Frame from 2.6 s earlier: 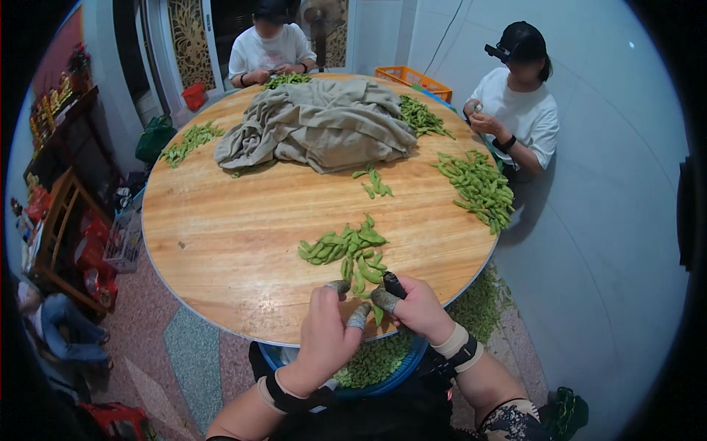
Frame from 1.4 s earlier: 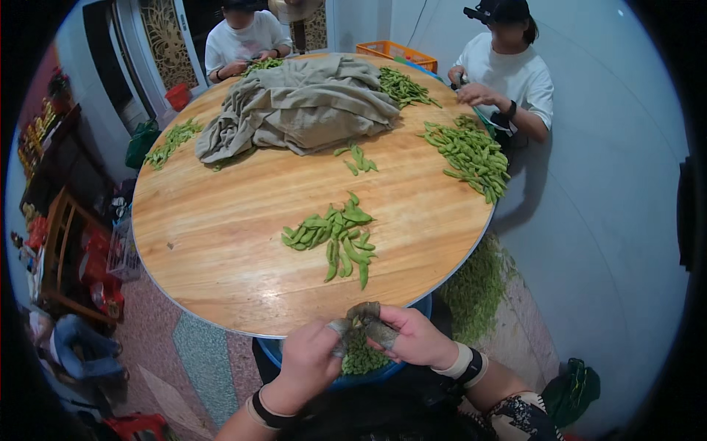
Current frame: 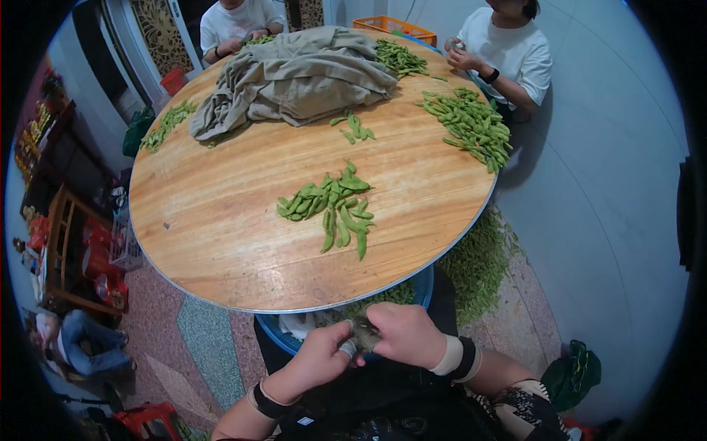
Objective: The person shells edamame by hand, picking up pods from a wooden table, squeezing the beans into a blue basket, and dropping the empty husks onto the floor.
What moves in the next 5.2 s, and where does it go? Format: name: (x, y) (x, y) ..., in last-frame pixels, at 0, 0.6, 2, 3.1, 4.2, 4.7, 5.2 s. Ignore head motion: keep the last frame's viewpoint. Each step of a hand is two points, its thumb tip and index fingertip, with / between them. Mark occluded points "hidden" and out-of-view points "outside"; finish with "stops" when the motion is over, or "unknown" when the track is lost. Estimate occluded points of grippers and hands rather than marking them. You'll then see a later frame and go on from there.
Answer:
green edamame pod: (361, 245) (361, 245) (374, 306) (361, 332) (348, 333) (425, 298) hidden
green edamame pod: (328, 237) (328, 237) (328, 237) (328, 237) (328, 237) (328, 237) (339, 275)
left hand: (345, 350)/(364, 342) (360, 345)/(356, 322) (360, 325)/(365, 307) (352, 338)/(357, 342) (347, 348)/(343, 320) (341, 288)/(337, 273) (329, 292)/(326, 276)
right hand: (363, 342)/(373, 321) (379, 332)/(381, 317) (393, 324)/(372, 293) (380, 336)/(360, 328) (359, 342)/(356, 329) (421, 308)/(426, 300) (390, 313)/(389, 293)

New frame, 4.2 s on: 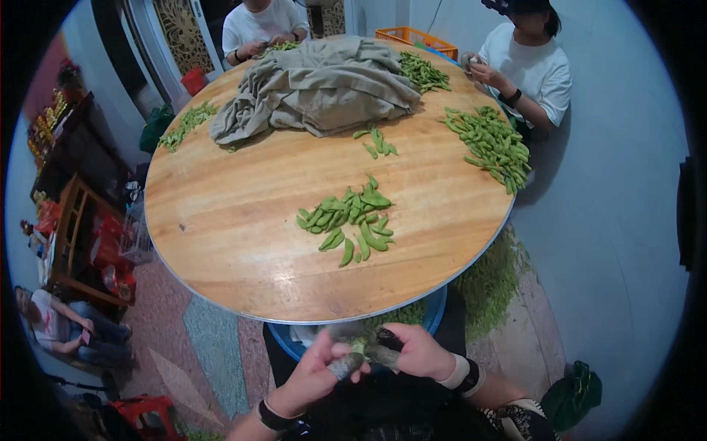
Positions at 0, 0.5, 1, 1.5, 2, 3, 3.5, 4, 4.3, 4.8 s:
green edamame pod: (360, 346) (437, 315) hidden hidden hidden hidden hidden hidden hidden hidden
green edamame pod: (348, 252) (348, 252) (357, 289) (365, 312) (375, 333) (365, 350) (364, 350) (361, 352) (362, 343) hidden
left hand: (357, 361)/(356, 333) (356, 301)/(353, 287) (344, 304)/(342, 289) (353, 336)/(361, 322) (361, 350)/(362, 338) (346, 369)/(350, 356) (347, 374)/(351, 361) (351, 374)/(360, 372) (347, 358)/(345, 346) (360, 279)/(357, 270)
right hand: (370, 355)/(367, 342) (433, 324)/(438, 317) (403, 328)/(403, 308) (394, 341)/(380, 314) (387, 347)/(365, 332) (373, 356)/(381, 341) (379, 352)/(377, 335) (369, 365)/(371, 363) (386, 349)/(384, 334) (484, 301)/(494, 295)

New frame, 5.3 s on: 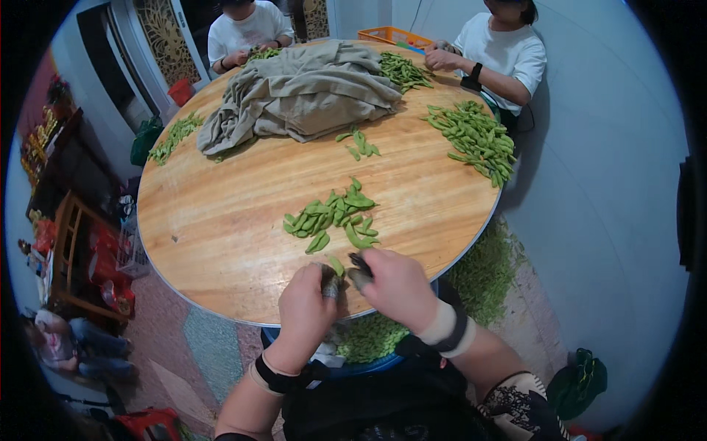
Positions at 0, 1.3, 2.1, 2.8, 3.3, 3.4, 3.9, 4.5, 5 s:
green edamame pod: (336, 266) (376, 343) (359, 323) (358, 331) (350, 337) (350, 335) (351, 333) (356, 346) (361, 365)
left hand: (333, 285)/(326, 277) (345, 348)/(359, 330) (350, 344)/(357, 334) (351, 349)/(347, 333) (357, 344)/(360, 333) (353, 344)/(355, 336) (349, 348)/(354, 352) (337, 370)/(350, 368) (362, 379)/(366, 382)
right hand: (358, 275)/(367, 266) (381, 350)/(395, 336) (383, 347)/(364, 315) (377, 347)/(353, 327) (374, 357)/(351, 335) (373, 357)/(351, 333) (375, 340)/(374, 321) (371, 348)/(377, 340) (365, 371)/(364, 373)

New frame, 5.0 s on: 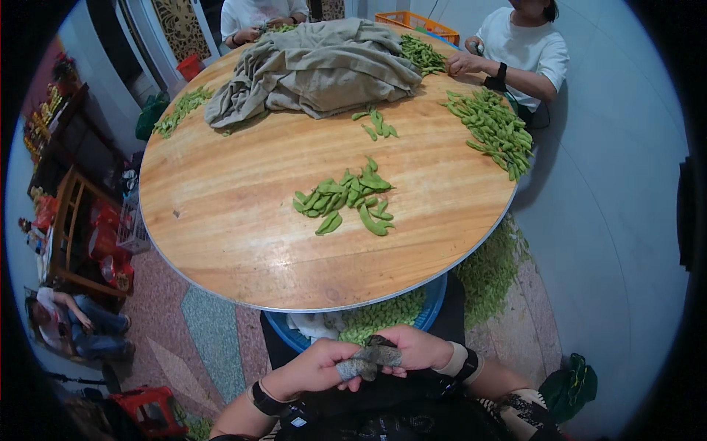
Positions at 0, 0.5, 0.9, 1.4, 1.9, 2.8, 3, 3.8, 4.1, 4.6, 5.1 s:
green edamame pod: (367, 355) (369, 332) (429, 320) hidden hidden hidden hidden hidden hidden hidden hidden
green edamame pod: (333, 226) (333, 226) (333, 226) (330, 230) (361, 276) (364, 296) (365, 317) (368, 328) (364, 322) (361, 304) (352, 311)
left hand: (366, 369)/(370, 372) (362, 348)/(362, 345) (363, 317)/(361, 305) (310, 244)/(307, 236) (350, 303)/(353, 286) (349, 318)/(359, 299) (357, 331)/(367, 317) (356, 337)/(360, 331) (351, 330)/(364, 324) (343, 326)/(344, 319) (356, 314)/(357, 304)
right hand: (370, 361)/(368, 363) (379, 334)/(378, 325) (426, 316)/(433, 309) (447, 305)/(448, 297) (371, 286)/(360, 273) (391, 321)/(363, 286) (382, 325)/(358, 304) (378, 337)/(360, 319) (379, 331)/(359, 318) (382, 332)/(359, 306) (382, 334)/(355, 312)

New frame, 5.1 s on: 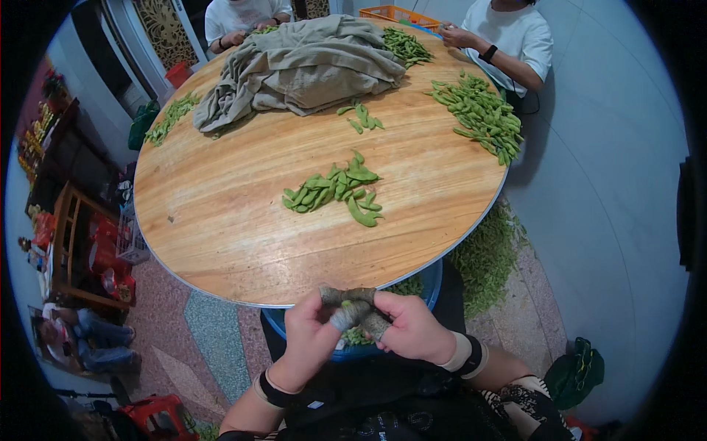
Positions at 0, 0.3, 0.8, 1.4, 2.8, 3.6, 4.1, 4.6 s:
green edamame pod: (347, 304) (352, 299) (352, 294) (363, 283) (356, 292) (364, 331) (348, 309) (349, 307)
left hand: (351, 306)/(352, 297) (340, 298)/(346, 292) (334, 292)/(342, 288) (325, 286)/(331, 270) (350, 318)/(354, 304) (356, 331)/(370, 328) (337, 315)/(346, 308) (340, 330)/(353, 313)
right hand: (378, 326)/(349, 305) (365, 310)/(345, 297) (355, 301)/(348, 282) (378, 273)/(374, 273) (374, 288)/(383, 276) (369, 332)/(363, 309) (379, 334)/(373, 309) (378, 325)/(365, 303)

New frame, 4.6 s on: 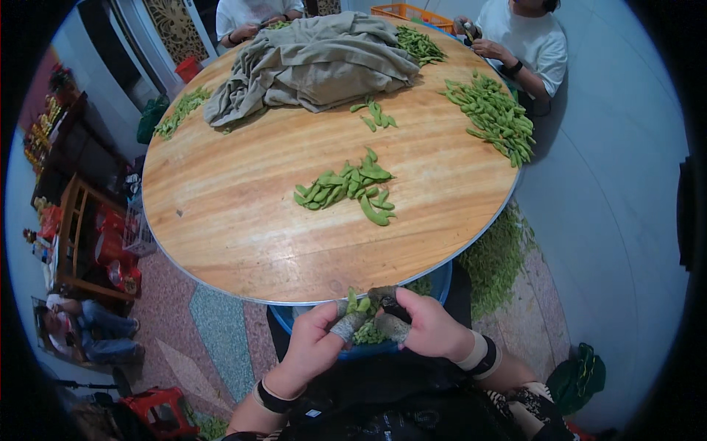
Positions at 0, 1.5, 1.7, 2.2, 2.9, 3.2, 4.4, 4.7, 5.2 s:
green edamame pod: (359, 305) (366, 302) (365, 302) (351, 297) (363, 321) (368, 333) hidden hidden hidden
large curved edamame pod: (372, 214) (372, 214) (372, 214) (372, 214) (372, 214) (372, 214) (371, 220) (375, 236) (384, 292)
left hand: (349, 328)/(362, 312) (348, 323)/(347, 317) (346, 320)/(346, 314) (346, 312)/(350, 307) (348, 333)/(360, 332) (355, 344)/(366, 338) (358, 233)/(364, 217) (360, 256)/(368, 235) (371, 317)/(379, 296)
right hand: (387, 324)/(375, 302) (386, 323)/(364, 306) (386, 323)/(364, 309) (382, 323)/(360, 308) (379, 328)/(385, 316) (371, 329)/(369, 314) (407, 326)/(403, 318) (414, 309)/(402, 298) (402, 320)/(382, 292)

